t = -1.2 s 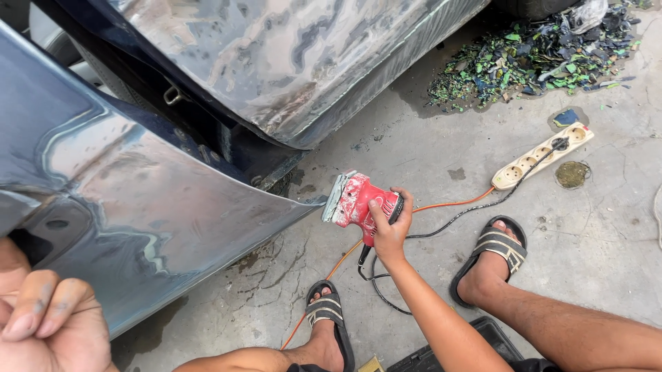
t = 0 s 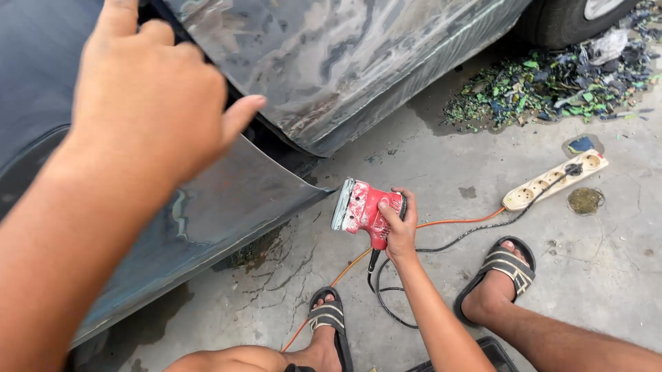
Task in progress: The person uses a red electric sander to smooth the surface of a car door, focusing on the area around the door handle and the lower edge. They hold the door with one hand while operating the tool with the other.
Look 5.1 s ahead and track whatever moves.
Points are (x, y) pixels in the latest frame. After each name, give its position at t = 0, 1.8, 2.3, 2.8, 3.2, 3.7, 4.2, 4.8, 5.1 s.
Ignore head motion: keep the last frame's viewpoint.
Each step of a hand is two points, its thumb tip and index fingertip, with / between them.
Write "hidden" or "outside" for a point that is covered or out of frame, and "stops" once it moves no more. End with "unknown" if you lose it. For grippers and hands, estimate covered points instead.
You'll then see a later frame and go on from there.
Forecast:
red electric sander: (368, 210) (375, 205) (357, 207) (355, 207) (352, 203) (351, 197) (352, 195) (347, 200) (350, 196)
dark blue sanded car door: (176, 222) hidden hidden (133, 218) (62, 176) (116, 192) (149, 180) (177, 187) (177, 184)
right hand: (383, 202)/(394, 191) (384, 202)/(400, 197) (365, 203)/(379, 193) (371, 206)/(383, 197) (369, 198)/(378, 193) (358, 194)/(372, 185) (363, 192)/(376, 185) (357, 205)/(376, 198) (360, 201)/(378, 195)

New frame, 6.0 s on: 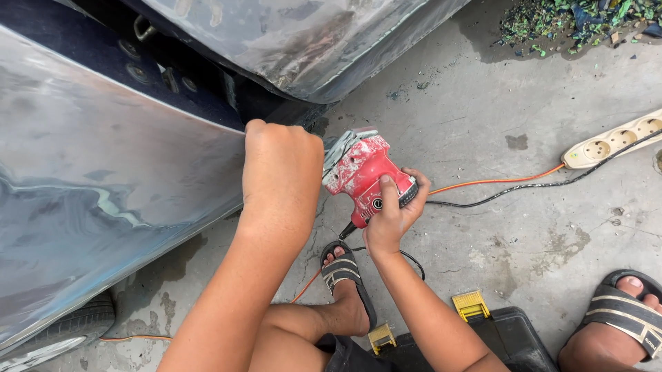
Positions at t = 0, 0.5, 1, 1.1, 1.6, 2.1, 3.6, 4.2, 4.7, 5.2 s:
red electric sander: (367, 173) (366, 176) (370, 169) (369, 166) (355, 189) (366, 171) (360, 182) (372, 158) stops
dark blue sanded car door: (109, 176) (111, 176) (108, 177) (108, 175) (103, 174) (115, 177) (124, 178) (145, 186) (136, 203) (124, 202)
left hand: (268, 179)/(286, 183) (271, 179)/(285, 181) (270, 178)/(285, 182) (271, 180)/(285, 183) (273, 184)/(286, 183) (271, 180)/(287, 183) (274, 177)/(283, 184) (265, 182)/(279, 198) (270, 198)/(287, 215) (268, 194)/(284, 212)
right hand: (378, 178)/(402, 173) (376, 178)/(400, 174) (386, 170)/(409, 166) (385, 173)/(409, 171) (372, 183)/(395, 182) (382, 174)/(402, 175) (374, 175)/(396, 170) (376, 148)/(403, 128) (378, 147)/(389, 120) (375, 147)/(383, 121)

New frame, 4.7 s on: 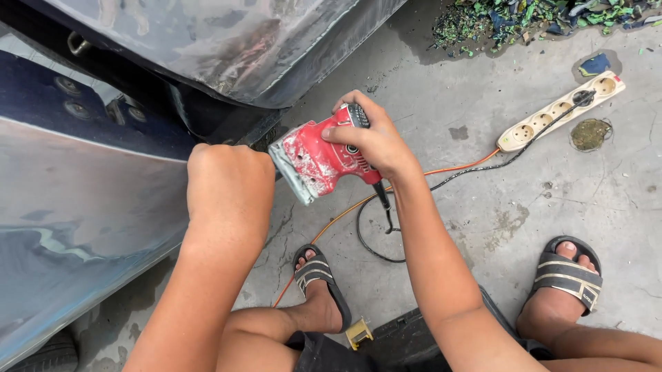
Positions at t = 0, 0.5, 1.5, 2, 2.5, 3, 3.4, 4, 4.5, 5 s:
red electric sander: (323, 155) (322, 152) (321, 151) (334, 151) (338, 150) (342, 150) (345, 151) (350, 158) (348, 162) (341, 154)
dark blue sanded car door: (83, 207) (69, 205) (60, 199) (74, 201) (77, 205) (78, 214) (76, 219) (70, 219) (56, 224) (65, 213)
left hand: (224, 195)/(241, 209) (221, 191)/(237, 205) (193, 177)/(214, 196) (202, 197)/(225, 206) (212, 208)/(230, 218) (216, 223)/(233, 232) (223, 224)/(236, 232) (218, 224)/(235, 234) (223, 223)/(239, 233) (211, 222)/(232, 231)
right hand: (324, 140)/(332, 116) (320, 140)/(327, 117) (322, 139)/(325, 116) (334, 133)/(340, 117) (340, 129)/(346, 115) (343, 130)/(349, 117) (348, 131)/(352, 119) (354, 138)/(358, 133) (353, 144)/(356, 143) (343, 136)/(350, 123)

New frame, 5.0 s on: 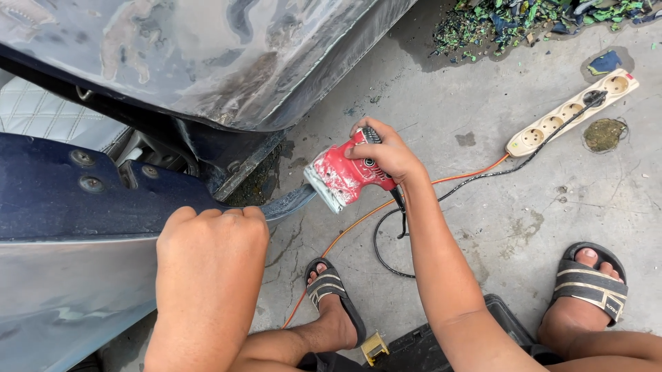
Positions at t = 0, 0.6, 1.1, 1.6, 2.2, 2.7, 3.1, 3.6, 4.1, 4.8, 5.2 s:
red electric sander: (346, 170) (349, 167) (347, 167) (341, 157) (343, 161) (352, 159) (383, 167) (361, 178) (344, 173) (334, 174) (326, 180)
dark blue sanded car door: (81, 253) (88, 255) (86, 255) (78, 254) (77, 253) (80, 252) (85, 251) (69, 252) (43, 249) (44, 257) (43, 257)
left hand: (220, 250)/(241, 258) (220, 253)/(246, 264) (223, 252)/(248, 265) (225, 250)/(247, 263) (216, 254)/(246, 264) (213, 250)/(245, 263) (216, 249)/(240, 261) (216, 246)/(239, 259) (208, 245)/(247, 256) (213, 232)/(236, 258) (216, 231)/(237, 253)
right hand: (348, 153)/(355, 139) (346, 146)/(352, 131) (341, 143)/(348, 129) (343, 143)/(349, 131) (344, 144)/(350, 133) (353, 141)/(359, 130) (402, 157)/(393, 154) (370, 162)/(372, 140) (347, 166)/(361, 135) (334, 182)/(342, 133) (327, 184)/(331, 132)

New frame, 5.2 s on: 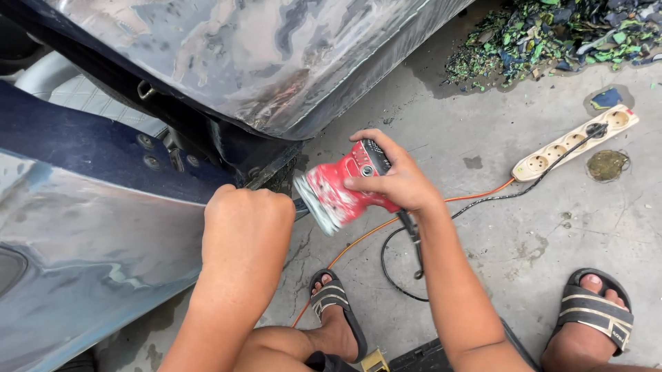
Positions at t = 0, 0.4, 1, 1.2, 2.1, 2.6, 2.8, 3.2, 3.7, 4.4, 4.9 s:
red electric sander: (343, 187) (339, 188) (338, 187) (339, 187) (333, 185) (364, 187) (354, 192) (373, 191) (352, 198) (366, 185) (337, 181)
dark blue sanded car door: (101, 227) (102, 229) (99, 225) (95, 225) (112, 226) (116, 223) (115, 223) (122, 241) (122, 243) (117, 225) (113, 189)
left hand: (244, 222)/(262, 243) (243, 222)/(262, 243) (245, 224)/(265, 244) (242, 223)/(263, 244) (245, 224)/(262, 248) (240, 232)/(265, 246) (251, 229)/(267, 242) (264, 257)/(270, 264) (265, 256)/(272, 263) (255, 232)/(269, 244) (244, 189)/(255, 190)
right hand: (344, 190)/(351, 144) (338, 192)/(345, 143) (336, 186)/(344, 138) (338, 185)/(344, 138) (334, 189)/(342, 138) (365, 180)/(376, 155) (358, 191)/(372, 159) (374, 184)/(378, 160) (357, 198)/(357, 157) (370, 182)/(384, 159) (334, 194)/(375, 168)

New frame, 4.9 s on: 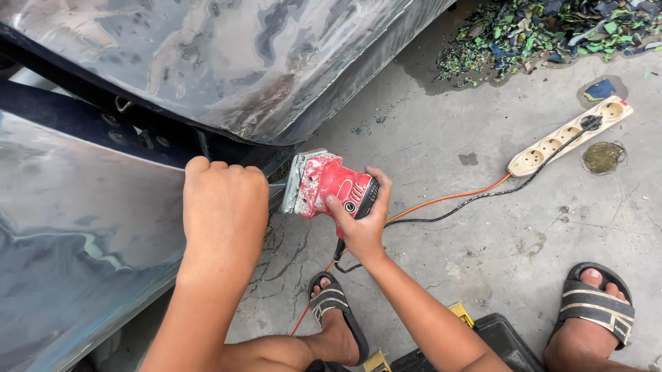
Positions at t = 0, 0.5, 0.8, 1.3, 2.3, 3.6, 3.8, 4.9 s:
red electric sander: (329, 187) (337, 192) (331, 196) (343, 197) (357, 200) (347, 199) (346, 199) (342, 189)
dark blue sanded car door: (91, 212) (93, 213) (95, 213) (113, 230) (124, 249) (142, 233) (136, 233) (124, 236)
left hand: (232, 202)/(243, 202) (234, 211)/(244, 207) (234, 208)/(243, 206) (235, 220)/(244, 212) (247, 246)/(257, 256) (243, 219)/(250, 232) (234, 225)/(247, 236) (229, 228)/(248, 235)
right hand: (326, 200)/(368, 171) (335, 197)/(370, 187) (330, 203)/(368, 189) (343, 200)/(374, 188) (365, 198)/(383, 189) (355, 202)/(376, 195) (356, 200)/(373, 193) (344, 189)/(372, 163)

